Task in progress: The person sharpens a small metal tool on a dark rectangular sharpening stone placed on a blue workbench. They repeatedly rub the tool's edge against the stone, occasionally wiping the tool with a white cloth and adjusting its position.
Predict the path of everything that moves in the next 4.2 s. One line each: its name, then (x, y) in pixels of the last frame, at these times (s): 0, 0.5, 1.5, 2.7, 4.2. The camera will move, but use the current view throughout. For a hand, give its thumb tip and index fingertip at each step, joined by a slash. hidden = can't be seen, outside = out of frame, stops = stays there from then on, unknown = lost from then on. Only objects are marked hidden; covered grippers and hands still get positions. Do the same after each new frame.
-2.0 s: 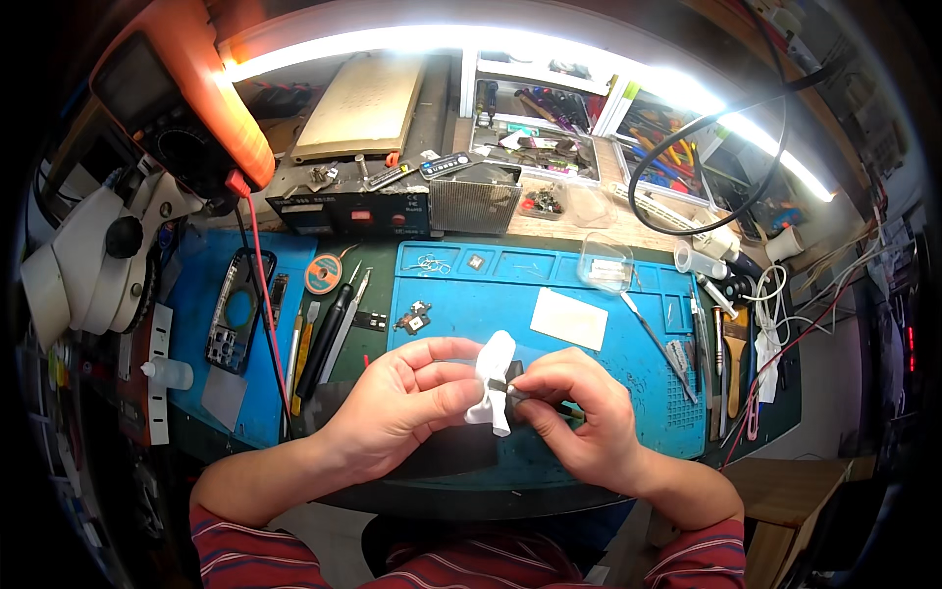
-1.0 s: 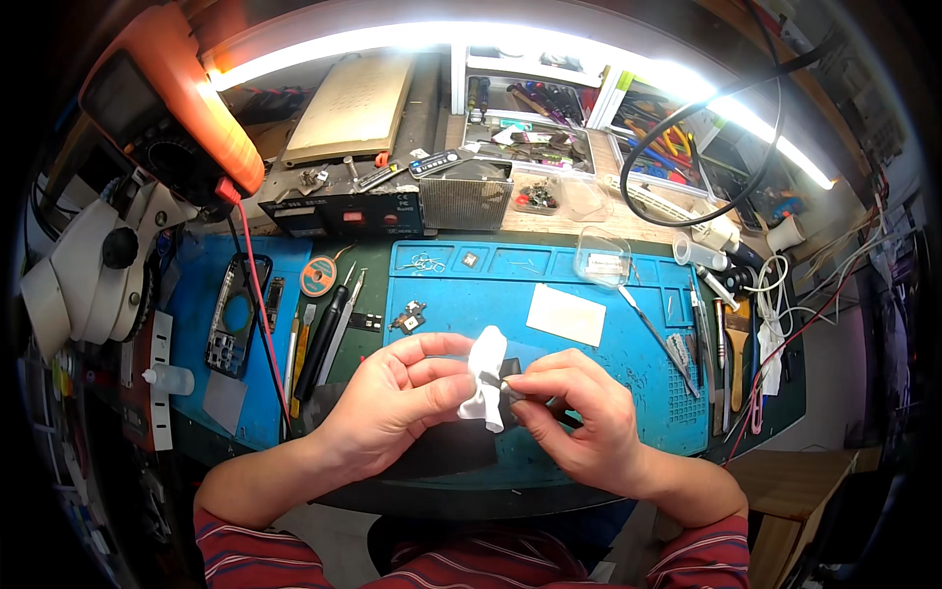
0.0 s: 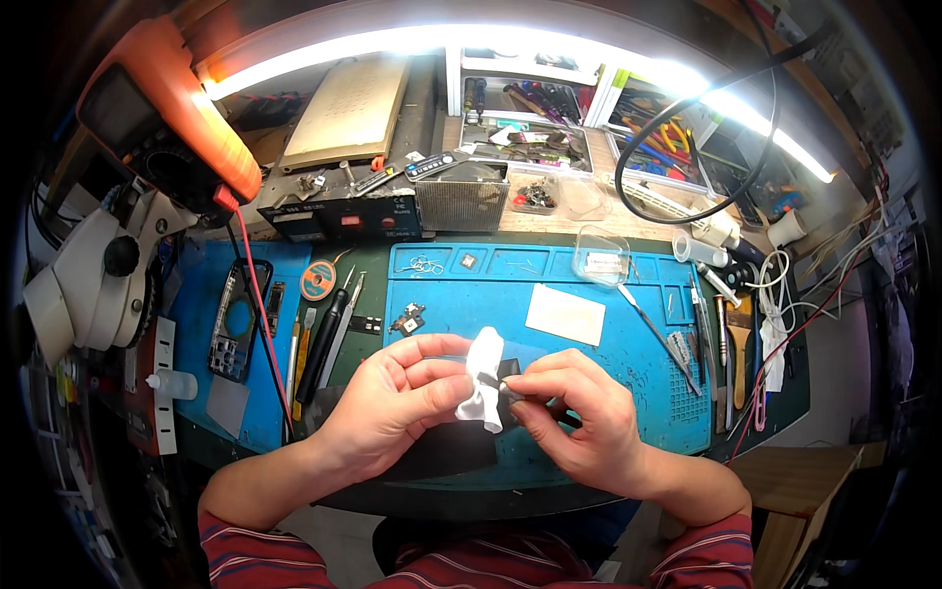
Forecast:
white cloth: (481, 374) (478, 375) (443, 301) stops
gold-handled blade tool: (562, 409) (563, 407) (565, 400) (567, 393) (586, 407)
left hand: (452, 381)/(463, 341) (448, 378)/(459, 340) (454, 386)/(459, 369) (472, 430)/(481, 405) (472, 443)/(490, 400)
right hand: (515, 410)/(509, 384) (521, 404)/(515, 378) (528, 391)/(522, 363) (555, 403)/(514, 380) (572, 418)/(538, 387)

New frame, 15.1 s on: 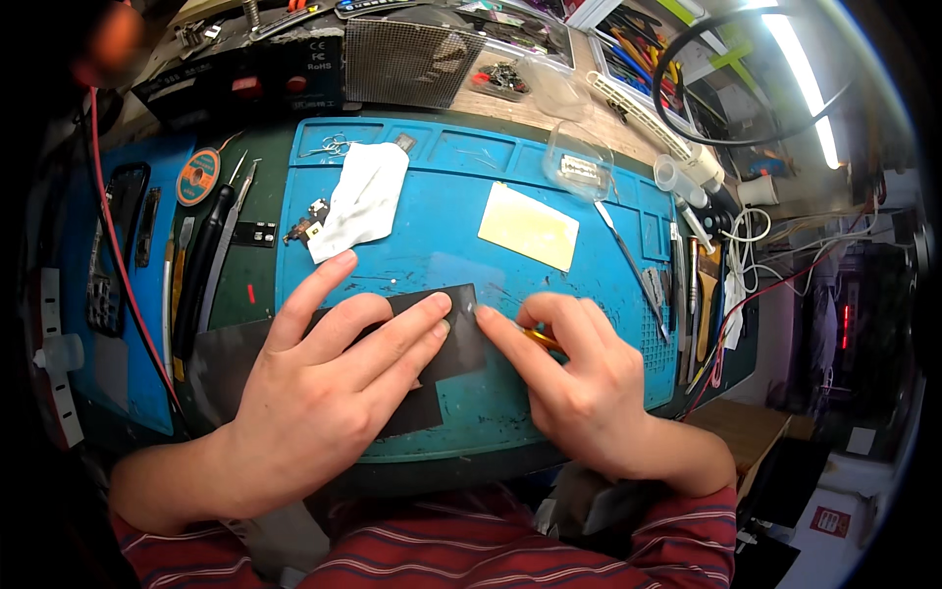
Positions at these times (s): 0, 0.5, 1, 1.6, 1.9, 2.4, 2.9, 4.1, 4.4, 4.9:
gold-handled blade tool: (543, 340) (546, 345) (545, 340) (538, 322) (547, 329) (548, 324) (539, 319) (539, 343) (541, 350) (543, 355)
right hand: (518, 347)/(489, 307) (533, 357)/(490, 313) (533, 346)/(484, 300) (529, 342)/(488, 298) (537, 344)/(487, 300) (538, 341)/(486, 297) (527, 339)/(486, 297) (528, 366)/(493, 323) stops

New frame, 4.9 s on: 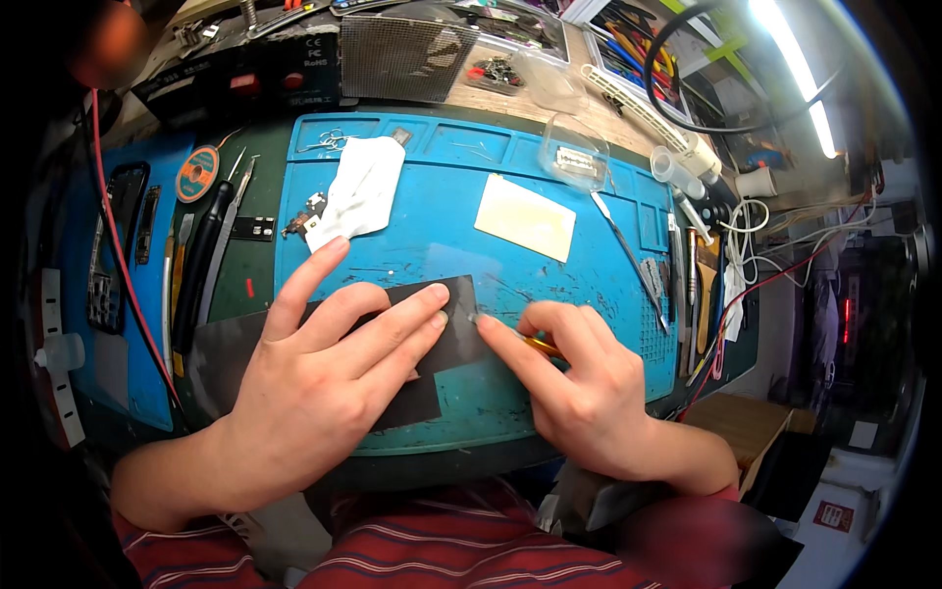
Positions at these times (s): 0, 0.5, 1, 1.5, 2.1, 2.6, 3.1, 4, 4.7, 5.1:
white cloth: (359, 193) (359, 193) (359, 193) (359, 193) (359, 193) (373, 183) (392, 230) (335, 200) (355, 202) (355, 202)
gold-handled blade tool: (543, 346) (548, 351) (545, 346) (541, 340) (564, 291) (486, 266) (455, 259) (463, 294) (439, 379) (487, 381)
right hand: (526, 357)/(491, 317) (539, 364)/(489, 316) (527, 355)/(493, 315) (538, 359)/(486, 314) (542, 284)/(527, 237) (471, 264)/(446, 236) (466, 274)/(446, 239) (461, 310)/(418, 264) (433, 374)/(393, 327) (486, 334)/(459, 295)

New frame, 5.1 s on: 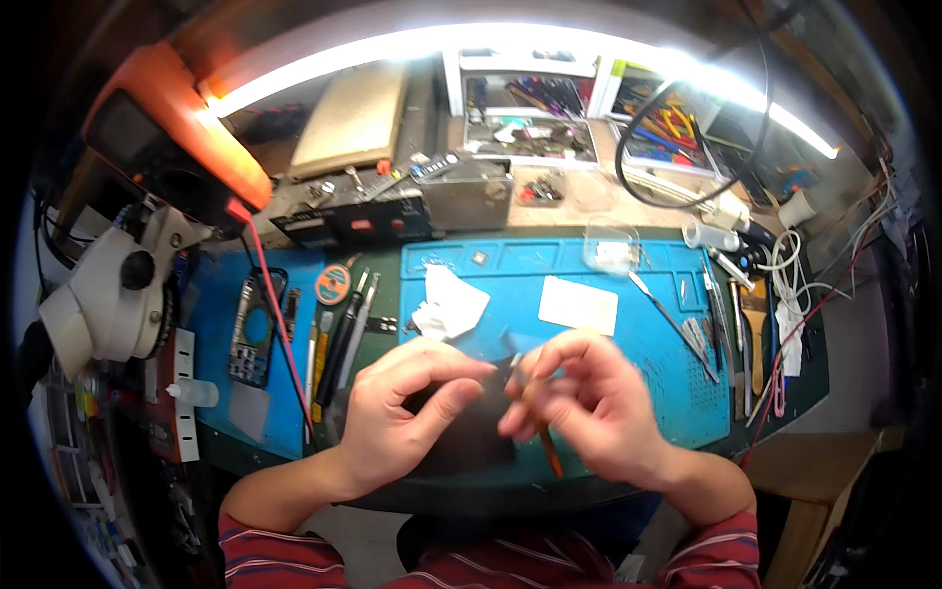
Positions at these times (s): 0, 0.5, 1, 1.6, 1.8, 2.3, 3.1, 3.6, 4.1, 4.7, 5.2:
gold-handled blade tool: (539, 421) (629, 366) (601, 340) (601, 338) (600, 334) (601, 332) (604, 339) stops
left hand: (476, 397)/(482, 382) (497, 449)/(518, 398) (502, 452)/(516, 396) (505, 451)/(515, 394) unknown
right hand: (537, 388)/(517, 364) (563, 374)/(554, 343) (532, 361)/(538, 354) stops

